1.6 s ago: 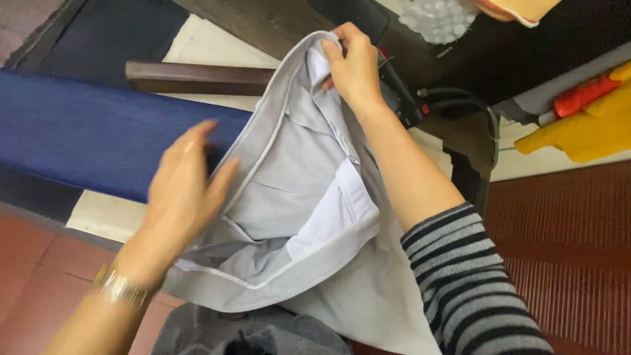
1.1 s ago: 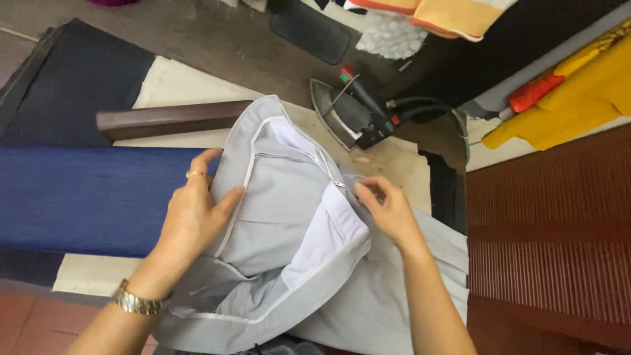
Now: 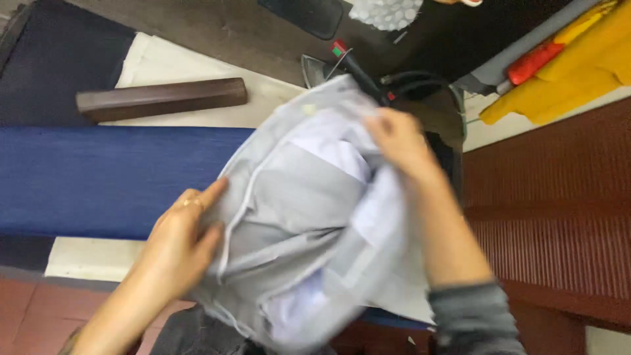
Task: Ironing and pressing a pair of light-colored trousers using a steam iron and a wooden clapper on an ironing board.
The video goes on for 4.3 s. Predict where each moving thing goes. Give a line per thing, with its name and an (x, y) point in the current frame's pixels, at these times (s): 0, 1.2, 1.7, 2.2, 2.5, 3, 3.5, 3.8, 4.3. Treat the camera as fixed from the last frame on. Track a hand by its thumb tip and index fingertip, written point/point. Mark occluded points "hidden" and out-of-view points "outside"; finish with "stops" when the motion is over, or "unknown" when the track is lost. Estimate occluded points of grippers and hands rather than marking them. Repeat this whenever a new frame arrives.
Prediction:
light grey trousers: (311, 212) (302, 198) (309, 192) (307, 194) (306, 191) (300, 194) (304, 194) (304, 191) (284, 186)
left hand: (233, 233)/(245, 186) (307, 246)/(321, 229) (281, 228)/(286, 220) (220, 136)/(206, 139) (251, 146)/(212, 145) (215, 150)/(191, 154) (267, 187)/(263, 151) (267, 205)/(225, 140) (233, 209)/(222, 157)
right hand: (388, 113)/(390, 123) (332, 175)/(326, 164) (352, 169)/(345, 157) (333, 212)/(332, 206) (341, 213)/(334, 208) (348, 180)/(343, 156) (333, 179)/(333, 152) (316, 189)/(312, 160) (377, 91)/(384, 73)

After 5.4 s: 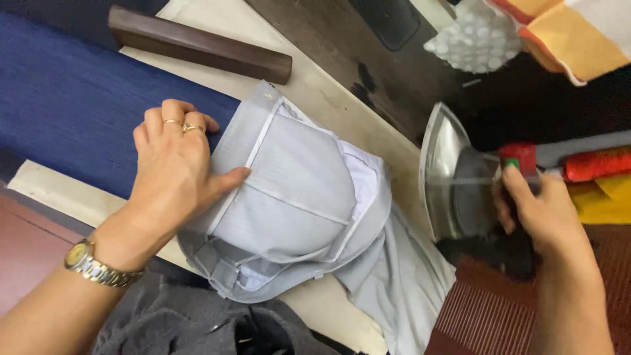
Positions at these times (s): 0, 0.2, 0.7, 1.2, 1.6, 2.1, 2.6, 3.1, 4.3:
light grey trousers: (301, 202) (295, 202) (278, 203) (266, 198) (271, 198) (257, 204) (259, 210) stops
steam iron: (478, 192) (458, 250) (368, 264) (318, 226) (396, 287) (297, 211) (275, 201) (297, 219) (420, 172)
left hand: (247, 174)/(211, 128) (248, 173)/(211, 140) (241, 166)/(208, 163) (241, 161)/(208, 165) (235, 157)/(231, 127) (211, 193)/(227, 124) (120, 84)/(118, 83) (127, 91)/(122, 96) (134, 98)/(122, 113)
right hand: (504, 164)/(503, 207) (489, 237)/(492, 272) (385, 255)/(393, 276) (317, 229)/(361, 251) (411, 273)/(439, 300) (301, 210)/(318, 220) (288, 202)/(322, 215) (308, 213)/(342, 230) (427, 129)/(441, 168)

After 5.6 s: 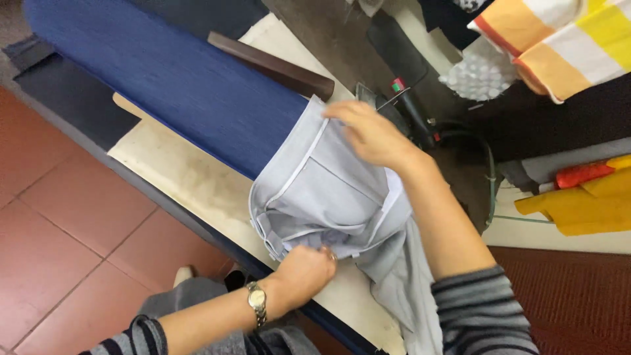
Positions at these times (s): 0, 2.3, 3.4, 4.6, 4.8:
light grey trousers: (335, 202) (457, 178) (374, 208) (362, 203) (361, 205)
left hand: (319, 265)/(323, 261) (340, 167)/(371, 118) (306, 169)/(348, 130) (309, 165)/(331, 114) (308, 160)/(323, 113)
right hand: (351, 128)/(324, 116) (612, 68)/(609, 69) (405, 201)/(393, 190) (385, 140)/(392, 135) (366, 135)/(372, 129)

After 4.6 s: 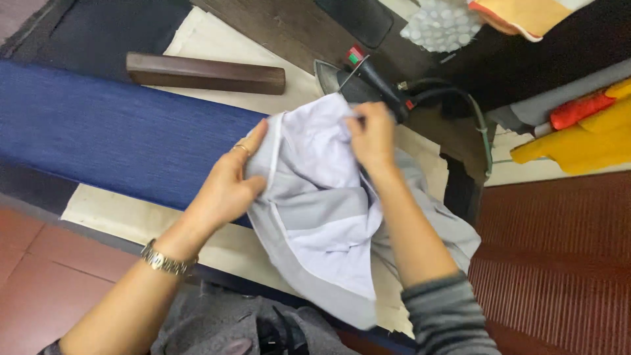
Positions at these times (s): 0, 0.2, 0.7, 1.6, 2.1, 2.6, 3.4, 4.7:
light grey trousers: (330, 207) (331, 208) (341, 202) (330, 206) (321, 183) (340, 170) (324, 185) (322, 187)
left hand: (256, 187)/(267, 123) (254, 182)/(261, 122) (266, 174)/(277, 134) (258, 186)/(288, 132) (248, 167)/(257, 113) (277, 133)/(282, 65) (272, 240)/(311, 213) (267, 157)/(268, 144)
right hand: (351, 122)/(356, 115) (329, 121)/(334, 112) (350, 252)/(363, 256) (350, 158)/(353, 162) (337, 110)/(344, 108) (366, 170)/(368, 185) (360, 198)/(357, 187) (358, 171)/(358, 169)

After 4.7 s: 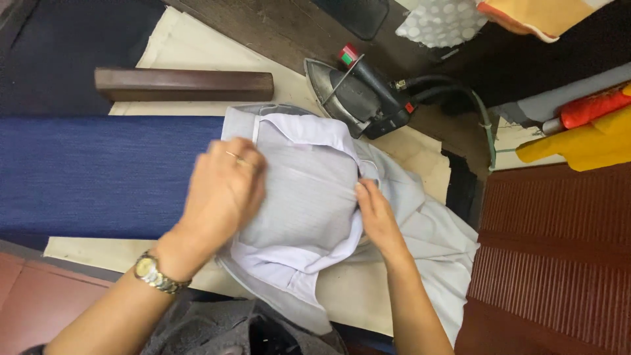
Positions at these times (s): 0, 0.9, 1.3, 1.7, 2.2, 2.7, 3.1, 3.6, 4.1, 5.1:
light grey trousers: (320, 207) (321, 208) (321, 207) (323, 207) (314, 208) (306, 200) (298, 200) (300, 205) (287, 205) (288, 205)
steam iron: (358, 94) (358, 94) (358, 94) (358, 94) (358, 94) (355, 97) (362, 98) (466, 198) (384, 253) (365, 247)
left hand: (259, 182)/(258, 168) (277, 189)/(274, 150) (265, 184)/(262, 150) (299, 206)/(295, 158) (264, 208)/(242, 149) (234, 186)/(228, 141) (232, 187)/(226, 142) (229, 169)/(202, 137) (228, 172)/(204, 149) (204, 174)/(213, 149)
right hand: (358, 185)/(357, 180) (302, 213)/(316, 172) (316, 221)/(347, 181) (323, 221)/(363, 180) (322, 207)/(341, 165) (365, 82)/(374, 79) (358, 64)/(369, 84) (503, 157)/(518, 205) (404, 236)/(430, 259) (389, 219)/(423, 255)

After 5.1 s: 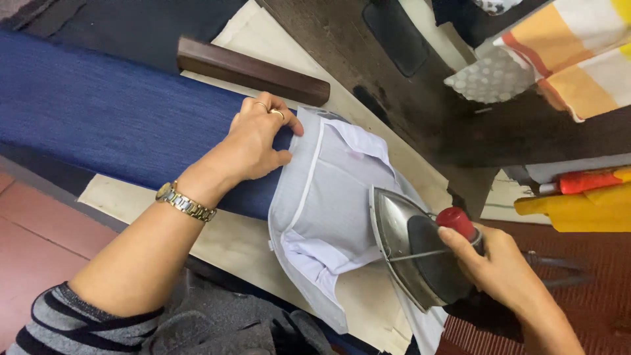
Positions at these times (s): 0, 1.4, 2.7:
steam iron: (424, 248) (403, 246) (404, 116)
left hand: (282, 156)/(296, 137) (216, 116)/(225, 122) (207, 127)/(215, 134)
right hand: (443, 230)/(466, 265) (414, 217)/(436, 258) (411, 74)/(414, 99)

